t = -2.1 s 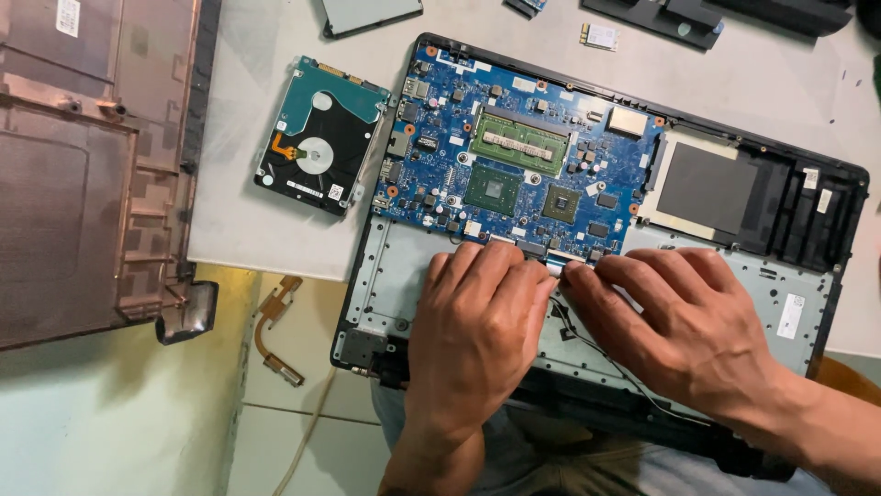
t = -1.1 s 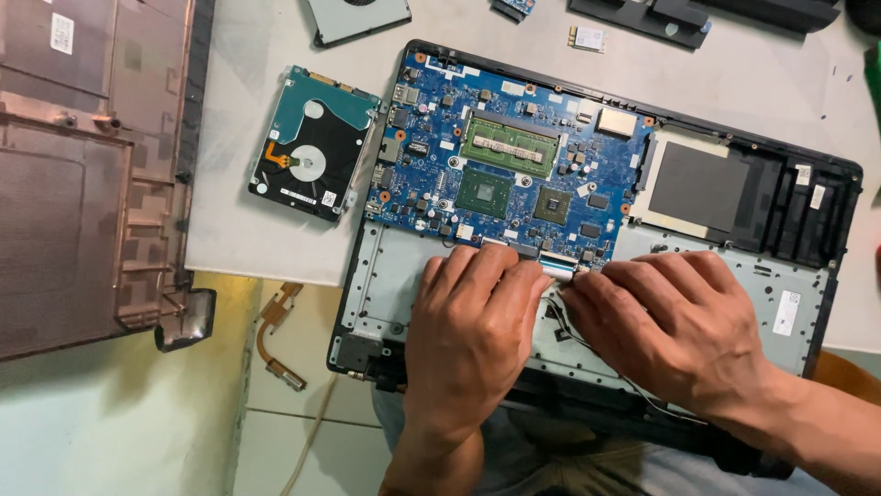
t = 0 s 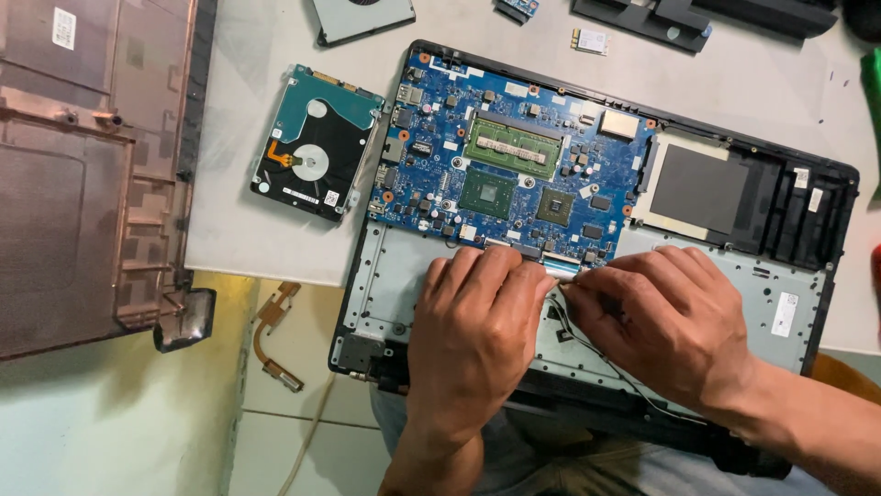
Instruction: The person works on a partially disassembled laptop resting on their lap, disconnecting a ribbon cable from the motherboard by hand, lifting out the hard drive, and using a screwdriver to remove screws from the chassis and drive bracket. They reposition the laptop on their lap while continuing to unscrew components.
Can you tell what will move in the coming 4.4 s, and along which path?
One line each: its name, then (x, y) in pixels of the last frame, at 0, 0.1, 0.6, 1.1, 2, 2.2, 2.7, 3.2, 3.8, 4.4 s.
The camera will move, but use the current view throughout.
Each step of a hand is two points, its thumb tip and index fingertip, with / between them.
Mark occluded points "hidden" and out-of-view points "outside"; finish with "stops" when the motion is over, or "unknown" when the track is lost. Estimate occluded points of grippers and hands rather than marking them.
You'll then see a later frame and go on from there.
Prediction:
flat ribbon cable with blue tab: (559, 270) (560, 270) (560, 269) (558, 268) (557, 265) (557, 266) (552, 264) (567, 274) (577, 282) (571, 272)
left hand: (555, 279)/(531, 287) (556, 278)/(531, 289) (555, 277)/(533, 285) (550, 278)/(536, 283) (550, 278)/(539, 278) (552, 278)/(537, 277) (550, 275)/(531, 284) (565, 293)/(561, 252) (574, 301)/(570, 275) (561, 301)/(572, 269)
right hand: (565, 289)/(589, 282) (563, 291)/(588, 282) (563, 291)/(586, 284) (558, 295)/(579, 279) (564, 290)/(572, 276) (560, 289)/(575, 265) (564, 281)/(563, 269) (669, 305)/(669, 272) (696, 339)/(700, 305) (594, 262)/(589, 256)

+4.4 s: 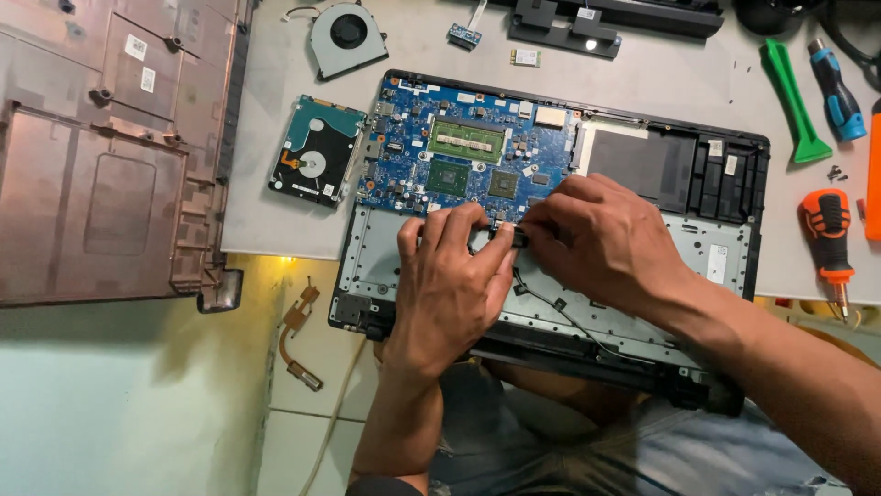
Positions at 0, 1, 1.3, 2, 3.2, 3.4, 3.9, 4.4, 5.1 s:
flat ribbon cable with blue tab: (515, 236) (509, 236) (511, 235) (511, 232) (507, 230) (507, 229) (507, 232) (506, 230) (501, 224)
left hand: (507, 259)/(511, 230) (501, 248)/(487, 245) (505, 242)/(488, 247) (509, 243)/(491, 241) (504, 232)/(489, 237) (505, 229)/(489, 228) (504, 231)/(490, 230) (503, 227)/(489, 226) (504, 223)/(482, 230)
right hand: (533, 227)/(532, 224) (535, 235)/(521, 223) (526, 230)/(527, 218) (553, 251)/(545, 232) (532, 276)/(523, 240) (535, 280)/(524, 239) (531, 285)/(524, 246) (533, 271)/(526, 243) (522, 243)/(518, 228)

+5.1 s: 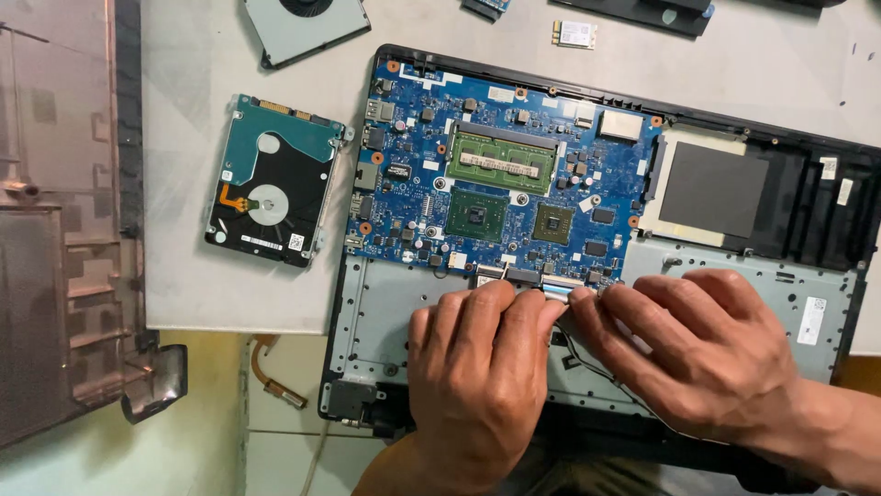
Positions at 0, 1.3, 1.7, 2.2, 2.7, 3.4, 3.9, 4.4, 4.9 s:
left hand: (566, 295)/(534, 305) (564, 297)/(540, 305) (564, 297)/(542, 304) (561, 297)/(541, 312) (570, 297)/(541, 315) (571, 298)/(553, 304) (576, 297)/(549, 296) (577, 299)/(546, 308) (571, 297)/(546, 298)
right hand: (585, 315)/(580, 296) (577, 342)/(588, 318) (576, 341)/(582, 310) (574, 295)/(583, 270) (581, 293)/(590, 265) (616, 282)/(603, 255) (619, 305)/(613, 274) (598, 306)/(591, 283) (595, 318)/(586, 302)

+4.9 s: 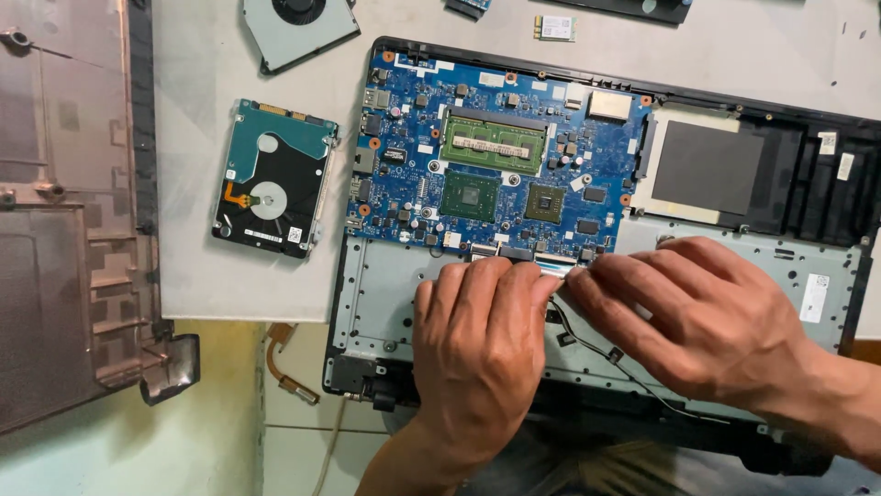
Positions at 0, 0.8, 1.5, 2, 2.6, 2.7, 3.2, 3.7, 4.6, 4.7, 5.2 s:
left hand: (559, 274)/(534, 275) (560, 282)/(532, 283) (561, 277)/(534, 278) (558, 278)/(532, 283) (560, 281)/(529, 290) (560, 283)/(529, 290) (562, 282)/(532, 274) (558, 281)/(535, 277) (553, 281)/(534, 297) (553, 281)/(535, 291) (553, 284)/(536, 275)
right hand: (585, 296)/(575, 280) (577, 300)/(573, 284) (589, 326)/(588, 292) (572, 329)/(574, 291) (571, 321)/(576, 286) (572, 318)/(575, 285) (579, 317)/(572, 281) (576, 319)/(569, 282) (581, 305)/(557, 264) (581, 303)/(558, 265) (638, 306)/(600, 246)

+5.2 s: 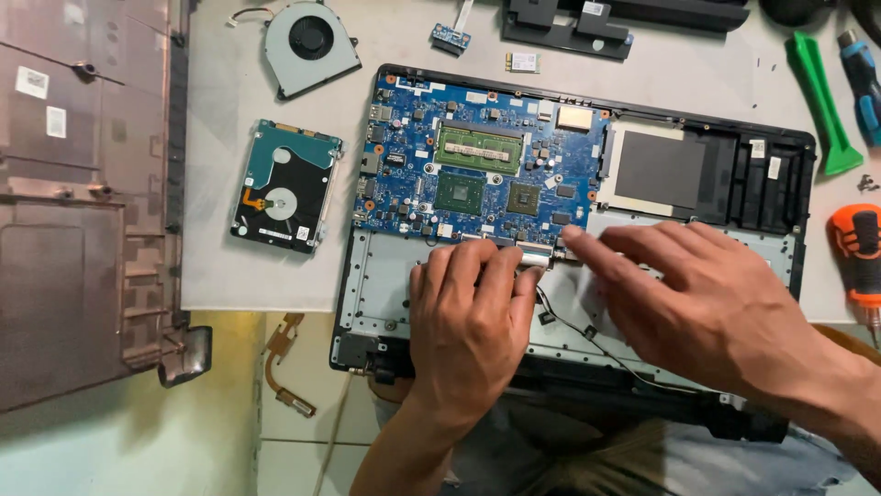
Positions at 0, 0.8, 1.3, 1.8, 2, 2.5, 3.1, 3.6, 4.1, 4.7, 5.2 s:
opened black laptop with blue motherboard: (573, 249) (573, 249) (544, 223) (537, 252) (542, 281) (555, 300) (554, 320) (522, 285) (518, 292) (530, 270) (575, 256)
flat ribbon cable with blue tab: (534, 256) (511, 274) stops
left hand: (532, 270)/(516, 259) (598, 463)/(579, 432) (508, 385)/(468, 335) (527, 426)/(485, 377) (531, 452)/(531, 475) (511, 483)/(499, 417) (318, 469)/(459, 412) (339, 464)/(420, 378) (352, 462)/(428, 382) (312, 386)/(404, 330) (359, 374)/(445, 322)
right hand: (605, 286)/(569, 230) (826, 411)/(833, 382) (739, 389)/(720, 382) (641, 438)/(638, 432) (614, 461)/(613, 445) (777, 387)/(765, 363) (662, 489)/(658, 483) outside/(523, 464) outside/(534, 470) (557, 429)/(541, 423) (648, 356)/(645, 388)

